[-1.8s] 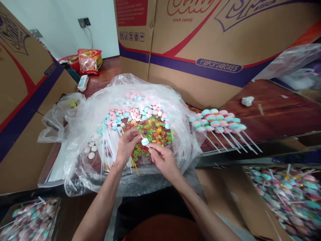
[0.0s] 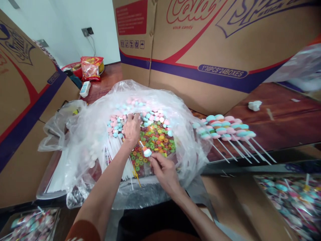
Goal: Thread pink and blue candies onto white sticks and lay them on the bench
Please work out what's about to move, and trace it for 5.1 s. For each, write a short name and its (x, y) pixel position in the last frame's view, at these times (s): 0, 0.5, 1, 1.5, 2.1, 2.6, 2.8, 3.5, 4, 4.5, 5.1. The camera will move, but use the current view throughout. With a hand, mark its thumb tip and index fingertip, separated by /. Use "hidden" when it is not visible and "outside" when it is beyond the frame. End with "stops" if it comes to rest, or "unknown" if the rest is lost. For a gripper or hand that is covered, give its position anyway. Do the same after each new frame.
white stick with blue candy: (147, 153) (153, 145) (151, 147) (144, 159) (143, 159) (142, 158) (143, 156) (154, 151) (153, 151) (154, 151) (150, 153)
orange ring candy: (145, 149) (152, 141) (149, 143) (141, 154) (139, 155) (140, 153) (142, 152) (151, 147) (151, 148) (151, 147) (148, 149)
pink marshmallow candy: hidden (142, 143) (146, 153) (132, 145) (134, 146) (138, 148) (140, 149) (149, 144) (148, 144) (149, 144) (145, 146)
left hand: (139, 120)/(140, 115) (142, 142)/(142, 138) (149, 156)/(147, 148) (135, 148)/(132, 142) (134, 149)/(134, 144) (135, 150)/(138, 145) (138, 151)/(141, 146) (139, 143)/(143, 142) (138, 144)/(143, 140) (140, 140)/(144, 140) (140, 142)/(139, 139)
right hand: (151, 158)/(150, 163) (154, 152)/(152, 151) (150, 154)/(149, 154) (149, 165)/(147, 170) (147, 164)/(148, 172) (144, 163)/(145, 171) (144, 161)/(146, 169) (156, 156)/(156, 164) (156, 156)/(154, 162) (156, 156)/(155, 162) (154, 157)/(151, 162)

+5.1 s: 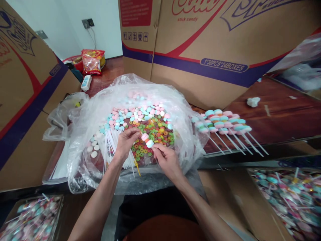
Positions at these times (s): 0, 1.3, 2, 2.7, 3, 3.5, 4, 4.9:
yellow-orange ring candy: (139, 133) (139, 135) (146, 135) (143, 136) stops
pale pink marshmallow candy: hidden hidden hidden hidden hidden (131, 123) (136, 131) (139, 133)
left hand: (140, 133)/(140, 131) (141, 134)/(139, 132) (139, 130)/(139, 129) (126, 121)/(127, 120) (130, 120)/(133, 118) (136, 126)/(134, 121) (138, 131)/(137, 128) (138, 134)/(139, 131)

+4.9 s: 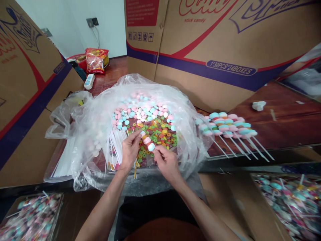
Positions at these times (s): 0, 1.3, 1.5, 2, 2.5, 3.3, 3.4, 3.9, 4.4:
white stick with blue candy: (151, 147) (213, 135) (216, 125) hidden hidden hidden hidden hidden hidden
orange ring candy: (149, 144) (210, 131) hidden hidden hidden hidden hidden hidden hidden
pink marshmallow candy: (147, 141) (209, 127) (215, 119) hidden hidden hidden hidden hidden hidden
yellow-orange ring candy: (144, 137) (206, 123) hidden hidden hidden hidden hidden hidden hidden
pale pink marshmallow candy: (142, 134) (205, 120) (212, 113) hidden hidden hidden hidden hidden hidden
white stick: hidden hidden hidden (134, 139) (137, 156) (156, 132) (156, 133) (163, 132) (167, 133)
left hand: (141, 135)/(142, 131) (152, 137)/(150, 132) (134, 135)/(134, 132) (126, 135)/(128, 133) (134, 125)/(137, 124) (148, 133)/(150, 135) (146, 132)/(148, 135) (147, 131)/(147, 129) (146, 123)/(148, 126)
right hand: (154, 150)/(154, 156) (219, 141)/(212, 144) (222, 131)/(216, 131) (140, 144)/(135, 143) (141, 141)/(138, 135) (163, 142)/(157, 135) (161, 142)/(155, 135) (167, 136)/(161, 132) (169, 137)/(163, 132)

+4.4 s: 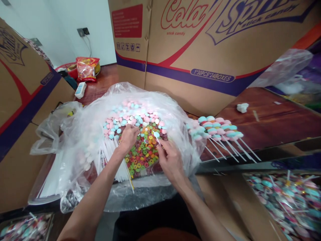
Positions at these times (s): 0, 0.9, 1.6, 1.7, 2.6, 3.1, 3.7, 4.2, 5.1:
white stick: (158, 141) (142, 150) (142, 150) (144, 149) (154, 153) (147, 152) (147, 151) (143, 155) (149, 149)
blue marshmallow candy: (138, 138) (136, 141) (140, 151) (143, 150) (152, 150) (145, 150) (146, 148) (141, 152) (150, 150)
green ring candy: hidden hidden hidden hidden hidden (139, 141) (141, 142) (136, 144) (147, 146)
left hand: (138, 131)/(140, 133) (137, 143)/(137, 140) (137, 153)/(141, 148) (139, 154)/(144, 148) (141, 145)/(145, 143) (140, 143)/(137, 141) (139, 147)/(141, 141) (136, 144)/(135, 140) (131, 134)/(134, 132)
right hand: (160, 145)/(154, 140) (148, 156)/(144, 160) (144, 155)/(141, 160) (145, 154)/(143, 159) (156, 156)/(153, 158) (152, 158)/(145, 154) (151, 157)/(148, 159) (148, 159)/(146, 165) (152, 154)/(152, 163)

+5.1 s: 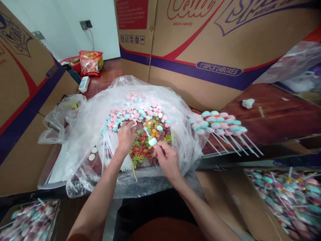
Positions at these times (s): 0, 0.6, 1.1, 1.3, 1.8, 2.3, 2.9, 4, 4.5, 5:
white stick: (152, 141) (150, 143) (151, 143) (151, 143) (151, 143) (147, 147) (144, 149) (165, 144) (156, 148) (151, 151)
blue marshmallow candy: (152, 142) (150, 144) (151, 143) (151, 143) (151, 143) (146, 146) (143, 149) (163, 142) (155, 147) (150, 149)
green ring candy: (150, 138) (148, 140) (149, 140) (149, 140) (149, 140) (143, 142) (140, 145) (161, 138) (153, 144) (147, 146)
pink marshmallow candy: hidden hidden (142, 140) (140, 139) (140, 139) (134, 135) (134, 137) (160, 136) (150, 140) (145, 143)
left hand: (134, 127)/(137, 125) (134, 124)/(137, 120) (140, 138)/(142, 138) (136, 135)/(138, 134) (140, 140)/(145, 138) (136, 138)/(134, 133) (135, 140)/(135, 135) (150, 141)/(155, 135) (143, 134)/(141, 134) (139, 135)/(137, 135)
right hand: (155, 146)/(155, 154) (154, 148)/(153, 155) (154, 147)/(153, 155) (154, 147)/(153, 154) (154, 148)/(152, 153) (151, 152)/(147, 154) (148, 153)/(146, 158) (165, 146)/(165, 154) (159, 151)/(159, 159) (154, 153)/(155, 161)

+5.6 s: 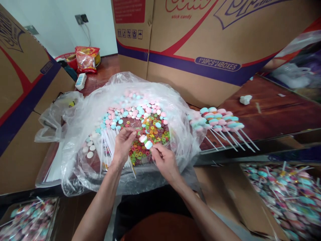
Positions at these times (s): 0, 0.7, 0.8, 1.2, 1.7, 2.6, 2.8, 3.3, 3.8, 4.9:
white stick: (150, 146) (151, 149) (152, 147) (171, 141) (169, 142) (152, 147) (153, 147) (153, 148) (150, 149) (150, 148)
blue marshmallow candy: (148, 145) (150, 147) (151, 146) (170, 138) (168, 139) (151, 144) (151, 145) (151, 146) (148, 148) (148, 146)
green ring candy: (145, 142) (159, 138) (161, 137) (170, 135) (166, 136) (149, 142) (149, 142) (148, 142) (145, 144) (146, 144)
pink marshmallow candy: (143, 139) (146, 144) (148, 142) (168, 131) (165, 133) (146, 138) (147, 139) (146, 139) (142, 142) (144, 141)
red ring candy: (137, 132) (143, 141) (145, 139) (167, 127) (164, 129) (144, 135) (144, 136) (144, 136) (140, 139) hidden
blue marshmallow candy: hidden hidden hidden hidden hidden (139, 133) (137, 134) (138, 136) (133, 132) (140, 135)
left hand: (138, 132)/(135, 133) (148, 140)/(141, 135) (149, 137)/(143, 134) (157, 126)/(164, 125) (152, 115)/(154, 114) (140, 133)/(139, 128) (138, 134)/(139, 132) (142, 139)/(139, 135) (135, 134)/(133, 131) (139, 138)/(141, 134)
right hand: (151, 148)/(153, 157) (154, 149)/(154, 158) (155, 149)/(156, 158) (172, 143)/(170, 152) (171, 144)/(168, 152) (154, 148)/(155, 156) (154, 148)/(155, 156) (154, 149)/(155, 157) (152, 151)/(153, 158) (151, 149)/(152, 157)

